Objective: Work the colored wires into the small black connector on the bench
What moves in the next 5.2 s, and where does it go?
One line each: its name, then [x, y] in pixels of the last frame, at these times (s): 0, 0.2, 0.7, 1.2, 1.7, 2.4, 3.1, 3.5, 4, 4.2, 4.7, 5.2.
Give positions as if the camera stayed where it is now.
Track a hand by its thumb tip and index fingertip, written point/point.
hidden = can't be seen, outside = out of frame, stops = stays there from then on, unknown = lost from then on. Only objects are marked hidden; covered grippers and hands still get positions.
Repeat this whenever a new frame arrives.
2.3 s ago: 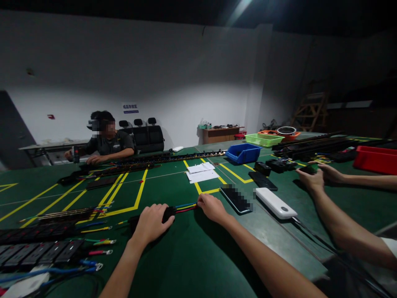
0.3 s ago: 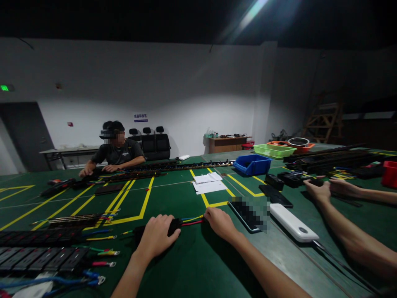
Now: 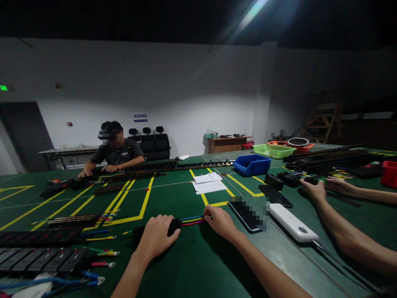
right hand: [207, 217]/[205, 216] [207, 218]/[205, 219] [206, 216]/[205, 218] [205, 217]/[204, 216] [205, 216]/[199, 205] [202, 222]/[200, 212] [203, 222]/[201, 213] [203, 222]/[200, 214] [205, 217]/[201, 207] [207, 217]/[203, 212] [210, 218]/[205, 213] [208, 217]/[206, 219]

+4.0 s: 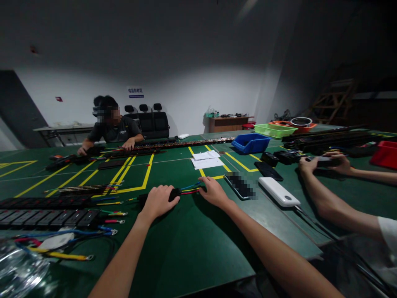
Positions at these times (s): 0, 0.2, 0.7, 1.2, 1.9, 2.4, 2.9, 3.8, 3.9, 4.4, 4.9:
right hand: [201, 188]/[198, 180] [203, 188]/[200, 184] [205, 189]/[201, 185] [204, 188]/[202, 189] [205, 190]/[203, 191] [206, 193]/[201, 191] [205, 194]/[201, 194] [206, 189]/[201, 183] [207, 189]/[201, 184] [204, 190]/[202, 190] [205, 190]/[204, 190]

